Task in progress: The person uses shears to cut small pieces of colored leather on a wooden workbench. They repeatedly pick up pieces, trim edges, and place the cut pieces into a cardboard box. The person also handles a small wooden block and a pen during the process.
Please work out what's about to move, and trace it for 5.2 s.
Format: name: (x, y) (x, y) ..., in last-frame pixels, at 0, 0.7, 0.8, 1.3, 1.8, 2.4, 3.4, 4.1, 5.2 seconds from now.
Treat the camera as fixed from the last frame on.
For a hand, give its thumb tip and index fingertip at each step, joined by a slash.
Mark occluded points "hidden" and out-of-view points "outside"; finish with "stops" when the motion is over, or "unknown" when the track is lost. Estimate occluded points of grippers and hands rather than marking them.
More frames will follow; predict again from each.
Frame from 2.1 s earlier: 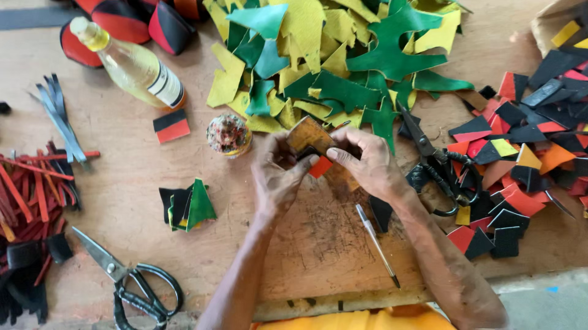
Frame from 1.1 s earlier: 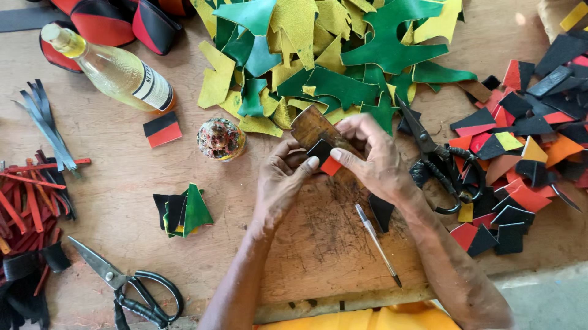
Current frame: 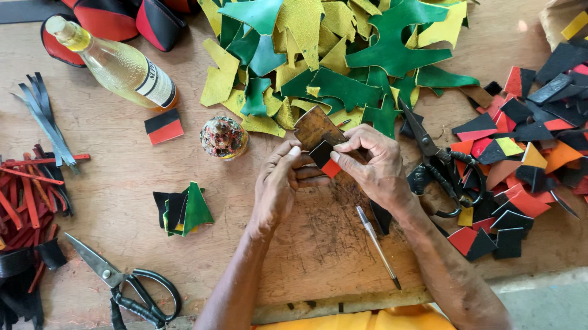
brown rectangular wooden block: (331, 151) (331, 157) (331, 156) (330, 159) (297, 143) (307, 146) (313, 148) (327, 158) (327, 158)
black and red leather piece: (326, 159) (324, 162) (325, 159) (321, 162) (294, 150) (301, 150) (309, 155) (317, 162) (319, 163)
green leather scrap with yellow back: (383, 116) (383, 116) (383, 116) (383, 116) (383, 116) (379, 116) (353, 140) (343, 147) (346, 147)
left hand: (295, 149)/(309, 147) (315, 158)/(303, 142) (312, 157)/(296, 147) (332, 171)/(322, 156) (304, 155)/(291, 145) (310, 158)/(300, 143) (309, 159)/(306, 144) (322, 166)/(315, 137) (325, 168)/(317, 139)
right hand: (333, 156)/(340, 152) (336, 163)/(327, 152) (337, 161)/(329, 149) (333, 164)/(326, 151) (391, 124)/(397, 111) (385, 132)/(397, 105) (367, 139)/(373, 120) (353, 147)/(362, 121) (356, 146)/(363, 120)

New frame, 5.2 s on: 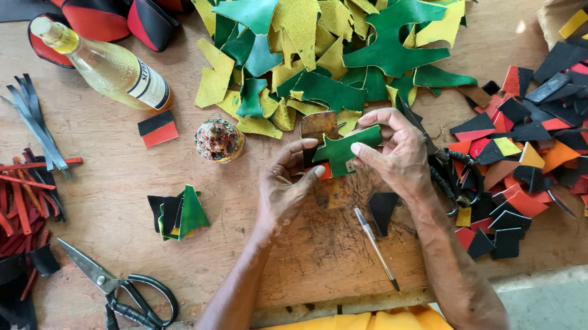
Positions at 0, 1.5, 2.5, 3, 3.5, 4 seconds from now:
brown rectangular wooden block: (325, 160) (311, 159) (329, 155) (331, 155) (323, 161) (311, 160)
black and red leather piece: (317, 165) (303, 166) (318, 162) (321, 162) (314, 169) (304, 167)
green leather scrap with yellow back: (345, 149) (328, 145) (346, 139) (348, 140) (341, 146) (331, 145)
left hand: (323, 170)/(315, 141) (307, 161)/(280, 140) (301, 161)/(306, 138) (307, 163)/(309, 142) (317, 167)/(313, 147) (306, 160)/(302, 145)
right hand: (354, 148)/(361, 122) (406, 125)/(361, 108) (339, 158)/(345, 137) (341, 158)/(349, 136) (334, 165)/(341, 141) (419, 122)/(378, 108)

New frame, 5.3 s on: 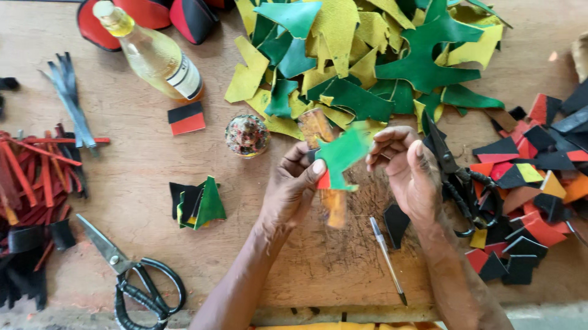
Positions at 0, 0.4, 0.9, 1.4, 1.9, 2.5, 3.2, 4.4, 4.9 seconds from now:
brown rectangular wooden block: (326, 169) (337, 162) (346, 162) (343, 162) (347, 161) (338, 158) stops
black and red leather piece: (319, 174) (327, 168) (337, 167) (334, 167) (337, 166) (331, 164) stops
green leather scrap with yellow back: (342, 156) (356, 150) (364, 148) (364, 148) (367, 148) (357, 146) stops
left hand: (318, 165)/(314, 149) (331, 161)/(324, 149) (340, 169)/(333, 146) (338, 168)/(330, 145) (342, 172)/(334, 143) (332, 160)/(323, 140) stops
right hand: (423, 146)/(384, 136) (398, 158)/(370, 131) (357, 160)/(366, 138) (351, 153)/(361, 127) (352, 153)/(363, 130) (467, 129)/(434, 112) (456, 129)/(424, 117) (440, 132)/(407, 123) (437, 130)/(404, 124)

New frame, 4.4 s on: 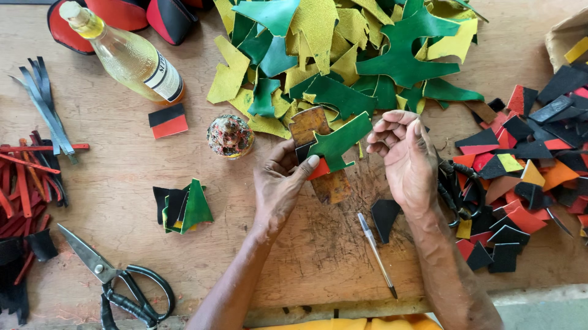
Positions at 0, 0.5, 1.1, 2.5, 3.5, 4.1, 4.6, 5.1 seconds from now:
brown rectangular wooden block: (321, 156) (322, 158) (326, 162) (329, 179) (346, 198) stops
green leather scrap with yellow back: (338, 143) (340, 146) (347, 153) (350, 133) (386, 124) (390, 133) (399, 141) (401, 141)
dark shears with wrapped handles: (446, 172) (446, 172) (446, 172) (465, 232) (415, 229) (417, 223) (419, 222) (430, 221)
left hand: (314, 159)/(306, 139) (317, 159)/(309, 137) (320, 162)/(312, 141) (331, 146)/(330, 140) (374, 139)/(355, 122) (379, 146)/(369, 126) (388, 155)/(378, 135) (390, 157)/(381, 136)
right hand: (421, 128)/(390, 120) (418, 126)/(387, 120) (435, 190)/(460, 169) (427, 259)/(412, 232) (377, 231)/(385, 221) (376, 225)/(383, 216) (380, 224)/(391, 218) (386, 217)/(397, 219)

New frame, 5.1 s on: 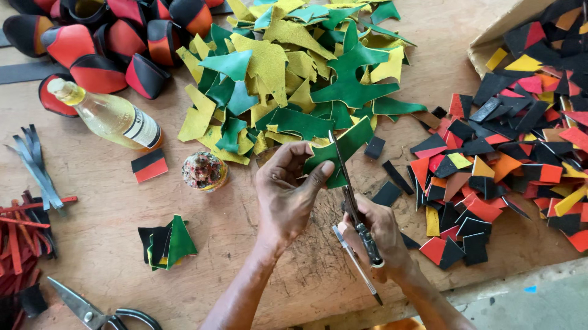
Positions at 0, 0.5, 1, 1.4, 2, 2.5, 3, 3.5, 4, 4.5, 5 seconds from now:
green leather scrap with yellow back: (334, 153) (332, 167) (322, 155) (319, 150) (321, 153) (321, 140) (323, 139) (324, 139) (324, 139) (323, 141) (335, 151)
dark shears with wrapped handles: (354, 209) (369, 204) (363, 200) (352, 210) (354, 209) (351, 211) (347, 209) (348, 208) (347, 207) (347, 207) (353, 206)
left hand: (328, 168)/(319, 152) (338, 169)/(332, 149) (318, 163)/(314, 149) (318, 161)/(315, 150) (315, 166)/(314, 161) (317, 161)/(310, 135) (319, 157)/(312, 132) (320, 157)/(312, 133) (320, 155)/(312, 131) (320, 156)/(314, 131) (331, 166)/(326, 142)
right hand: (341, 223)/(352, 224) (354, 211)/(359, 212) (351, 223)/(348, 211) (341, 236)/(338, 220) (342, 234)/(339, 220) (339, 234)/(339, 217) (333, 232)/(341, 225) (334, 230)/(341, 227) (334, 229)/(341, 226) (335, 227)/(343, 225) (338, 222)/(345, 221)

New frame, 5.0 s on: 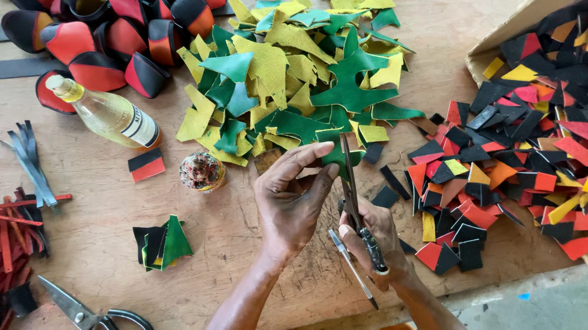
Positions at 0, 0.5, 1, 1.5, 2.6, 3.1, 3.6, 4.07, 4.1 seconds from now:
brown rectangular wooden block: (274, 170) (274, 170) (274, 170) (274, 170) (274, 170) (283, 185) (296, 178) (304, 185) (302, 184)
black and red leather piece: hidden hidden (265, 180) (265, 180) (265, 180) (271, 180) (283, 174) (293, 186) (291, 185)
green leather scrap with yellow back: (337, 154) (333, 154) (336, 159) (338, 160) (331, 183) (324, 179) (338, 168) (325, 172) (324, 172)
dark shears with wrapped handles: (356, 209) (353, 208) (352, 200) (353, 202) (372, 175) stops
left hand: (334, 169)/(329, 145) (333, 170)/(328, 144) (338, 178)/(335, 147) (339, 178)/(337, 147) (273, 184)/(263, 164) (277, 192)/(264, 169) (290, 187)/(279, 167) (297, 192)/(296, 174) (297, 191)/(295, 173)
right hand: (339, 226)/(345, 225) (337, 222)/(343, 226) (337, 223)/(343, 217) (339, 216)/(346, 220) (331, 184)/(333, 171) (324, 180)/(328, 176) (312, 175)/(313, 170) (305, 172)/(309, 178) (304, 173)/(310, 179)

